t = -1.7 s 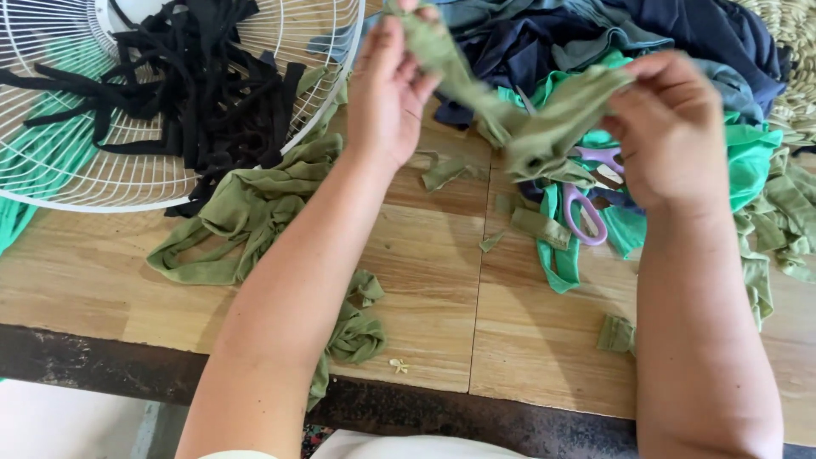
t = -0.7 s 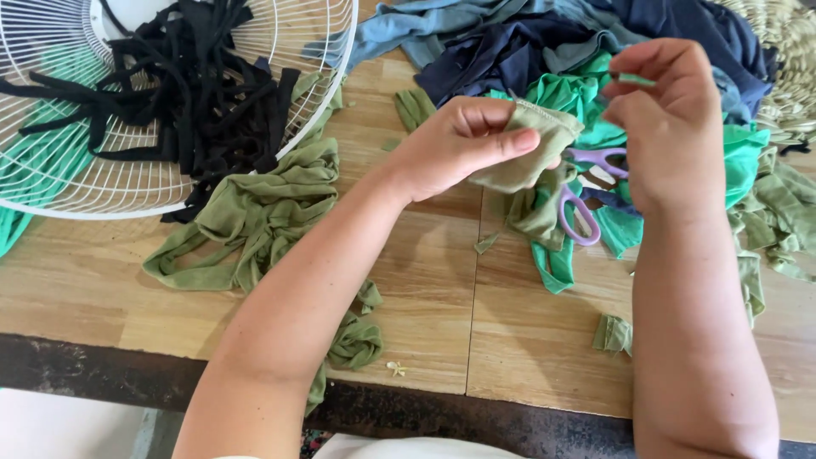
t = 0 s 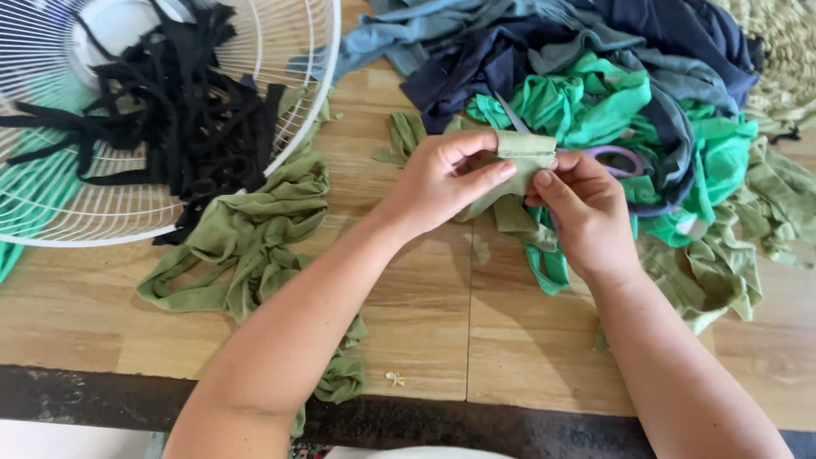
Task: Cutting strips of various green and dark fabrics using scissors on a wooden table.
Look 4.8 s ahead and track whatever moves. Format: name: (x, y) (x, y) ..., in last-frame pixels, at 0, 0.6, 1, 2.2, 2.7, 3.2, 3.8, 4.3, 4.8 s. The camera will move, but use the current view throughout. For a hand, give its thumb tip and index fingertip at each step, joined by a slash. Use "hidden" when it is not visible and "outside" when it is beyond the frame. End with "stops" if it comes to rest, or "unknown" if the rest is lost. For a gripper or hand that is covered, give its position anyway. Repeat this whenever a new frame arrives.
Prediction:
purple-handled scissors: (561, 150) (561, 150) (561, 150) (568, 96) (455, 123) (600, 108) (590, 110) (599, 107) (447, 177)
olive green fabric strip: (516, 166) (518, 178) (517, 179) (515, 182) (500, 166) (504, 170) (492, 162) (507, 170) (413, 118)
left hand: (515, 176)/(513, 162) (515, 177)/(498, 171) (521, 199)/(512, 160) (515, 172)/(511, 162) (514, 174)/(517, 163) (520, 179)/(516, 177) (503, 165)/(510, 159) (514, 183)/(510, 181) (407, 78)/(417, 82)
right hand: (541, 174)/(541, 167) (537, 184)/(560, 176) (569, 158)/(571, 153) (614, 145)/(619, 117) (522, 181)/(568, 157) (557, 176)/(560, 152) (548, 187)/(554, 159) (533, 172)/(556, 159) (479, 232)/(465, 237)

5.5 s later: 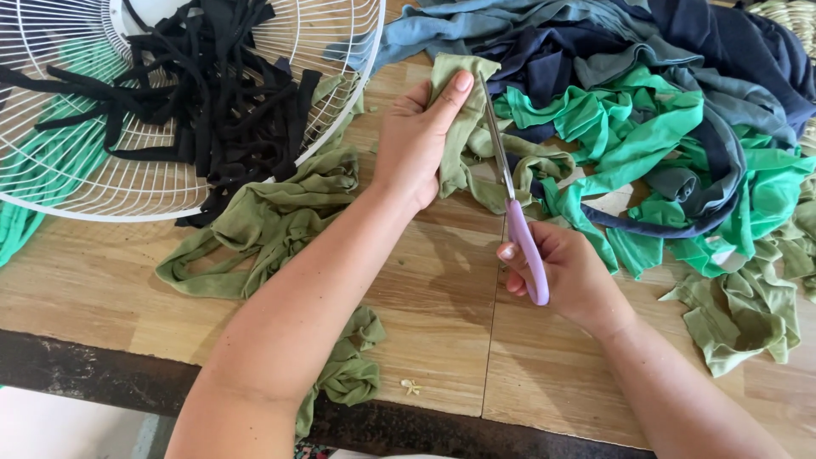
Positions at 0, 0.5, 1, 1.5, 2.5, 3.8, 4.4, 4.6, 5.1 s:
purple-handled scissors: (511, 194) (526, 196) (552, 201) (558, 197) (573, 219) (577, 251) (614, 149) (635, 137) (662, 130)
olive green fabric strip: (463, 128) (474, 137) (477, 153) (478, 158) (481, 182) (488, 228) (436, 195) (488, 187) (554, 191)
small olive fabric scrap: hidden hidden hidden hidden hidden hidden hidden (460, 128) (449, 292)
left hand: (465, 83)/(469, 88) (491, 111)/(490, 93) (493, 126)/(497, 103) (495, 129)/(499, 113) (504, 159)/(505, 163) (500, 244)/(512, 229) (395, 92)/(398, 93) (495, 120)/(485, 123) (476, 310)/(503, 293)
right hand: (509, 251)/(506, 257) (523, 248)/(523, 259) (562, 255)/(565, 261) (563, 256)/(576, 264) (585, 277)/(584, 272) (592, 303)/(599, 295) (557, 218)/(572, 197) (575, 201)/(596, 176) (610, 190)/(645, 172)

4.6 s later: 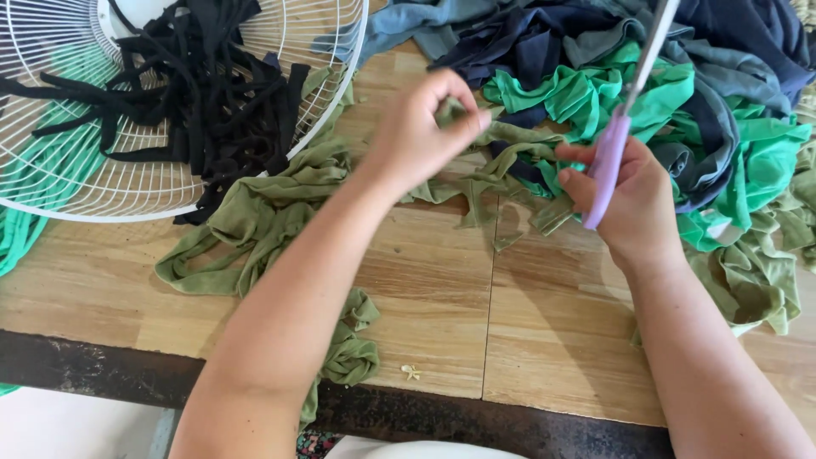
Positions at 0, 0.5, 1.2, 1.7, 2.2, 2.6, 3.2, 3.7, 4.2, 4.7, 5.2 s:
purple-handled scissors: (625, 115) (652, 107) (572, 40) (714, 89) (674, 108) (699, 111) (678, 116) (681, 107) (725, 103) (702, 107) (501, 172)
olive green fabric strip: (478, 172) (547, 175) (495, 163) (557, 172) (543, 197) (538, 194) (535, 194) (544, 209) (558, 198) (550, 189) (440, 129)
small olive fabric scrap: (449, 115) (446, 279) (442, 298) stops
left hand: (481, 105)/(472, 108) (471, 295)/(498, 278) (484, 156)/(472, 71) (522, 175)/(541, 160) (552, 199)/(538, 192) (541, 176)/(526, 169) (544, 177)/(522, 144) (555, 189)/(545, 185) (549, 229)/(553, 213) (557, 223)/(551, 197) (451, 71)/(453, 79)
right hand: (567, 183)/(587, 157) (603, 171)/(637, 150) (525, 138)/(537, 117) (631, 193)/(634, 171) (588, 178)/(593, 171) (593, 186)/(604, 164) (577, 195)/(591, 167) (594, 197)/(603, 175) (611, 177)/(626, 164) (595, 179)/(607, 164) (529, 221)/(493, 238)

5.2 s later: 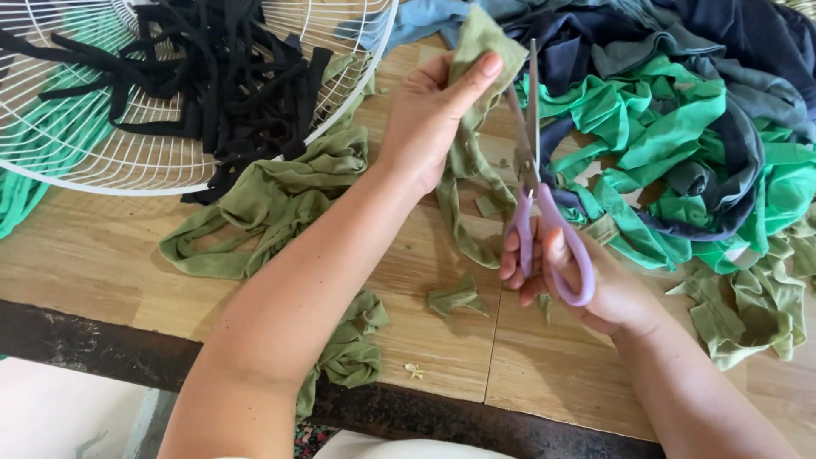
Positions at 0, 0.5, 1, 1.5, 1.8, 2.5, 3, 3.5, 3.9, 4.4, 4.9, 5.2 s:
purple-handled scissors: (530, 176) (541, 173) (539, 186) (556, 181) (558, 185) (576, 189) (579, 204) (588, 190) (594, 177) (606, 172) (602, 176) (598, 176)
olive green fabric strip: (472, 128) (500, 125) (490, 120) (494, 116) (486, 115) (489, 139) (487, 156) (482, 145) (485, 170) (489, 167) (506, 154) (498, 158)
left hand: (491, 69)/(490, 77) (520, 92)/(517, 84) (498, 58)/(510, 71) (501, 65)/(512, 84) (494, 61)/(501, 79) (514, 111)/(507, 110) (513, 136)/(505, 128) (495, 110)/(497, 117) (522, 139)/(522, 111) (521, 117)/(518, 110) (522, 118)/(522, 112) (509, 108)/(513, 130)
right hand: (557, 228)/(513, 243) (549, 240)/(512, 248) (530, 241)/(532, 258) (553, 238)/(553, 250) (557, 244)/(560, 247) (575, 251)/(584, 253) (583, 265)/(589, 263) (586, 262)/(598, 258) (601, 210)/(612, 220) (608, 202)/(629, 212) (602, 211)/(623, 216) (598, 213)/(619, 217)

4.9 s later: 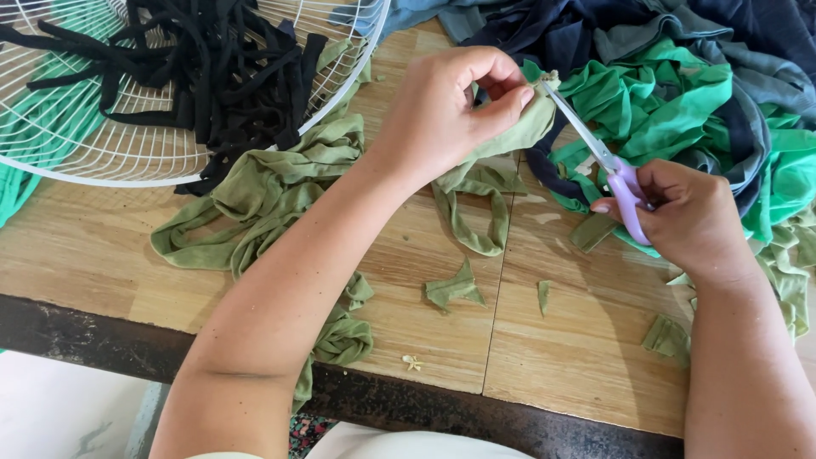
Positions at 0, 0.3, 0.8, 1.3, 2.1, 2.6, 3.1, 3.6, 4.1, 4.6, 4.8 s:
purple-handled scissors: (608, 162) (603, 163) (604, 155) (607, 183) (601, 202) (595, 207) (591, 198) (589, 208) (584, 215) (699, 121) (710, 124)
olive green fabric strip: (510, 138) (502, 143) (497, 143) (486, 121) (487, 145) (471, 130) (483, 155) (485, 173) (488, 181) (538, 191) (551, 190)
left hand: (527, 101)/(527, 94) (513, 90)/(517, 113) (526, 115)/(515, 118) (505, 82)/(499, 92) (511, 115)/(512, 110) (501, 90)/(492, 86) (522, 131)/(527, 68) (527, 153)/(540, 56) (528, 170)/(540, 55) (577, 176)/(570, 91) (584, 182)/(567, 122)
right hand: (607, 198)/(629, 204) (604, 201)/(625, 204) (612, 196)/(628, 194) (627, 253)/(624, 243) (623, 260)/(616, 261) (622, 267)/(615, 265) (610, 261)/(603, 261) (609, 272)/(603, 264) (602, 278)/(611, 273) (600, 199)/(600, 173) (598, 188)/(614, 164)

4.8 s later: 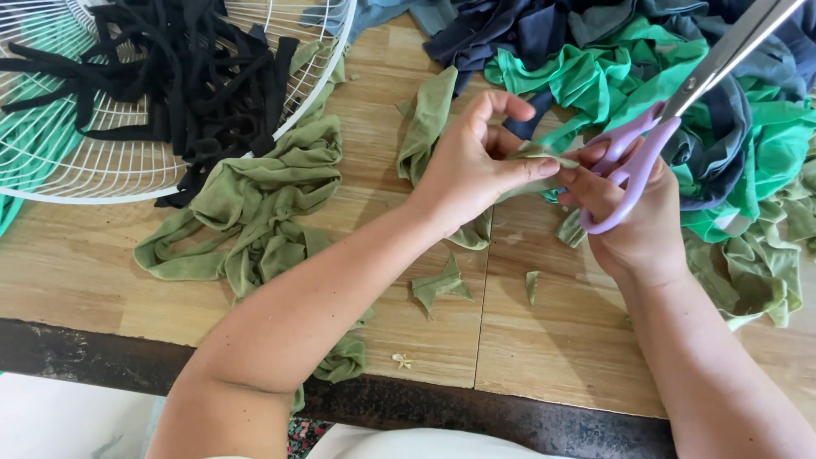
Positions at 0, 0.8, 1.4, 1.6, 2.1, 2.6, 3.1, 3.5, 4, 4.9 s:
purple-handled scissors: (676, 106) (712, 99) (719, 117) (666, 136) (557, 126) (546, 136) (634, 86) (629, 111) (632, 105) (632, 105)
olive green fabric strip: (523, 182) (568, 166) (569, 167) (543, 183) (486, 166) (486, 174) (481, 199) (452, 167) (519, 164) (489, 121)
left hand: (552, 173)/(533, 113) (567, 183)/(564, 157) (561, 180)/(558, 174) (560, 165)/(557, 170) (502, 107)/(510, 89) (503, 118)/(510, 109) (529, 128)/(531, 121) (574, 198)/(579, 190) (472, 67)/(454, 100) (411, 132)/(450, 72)
right hand: (570, 177)/(585, 153) (595, 173)/(610, 157) (589, 177)/(625, 147) (570, 171)/(608, 156) (543, 173)/(588, 165) (537, 176)/(581, 172) (602, 147)/(669, 125) (668, 127)/(690, 120) (809, 82)/(795, 61) (583, 110)/(590, 95)

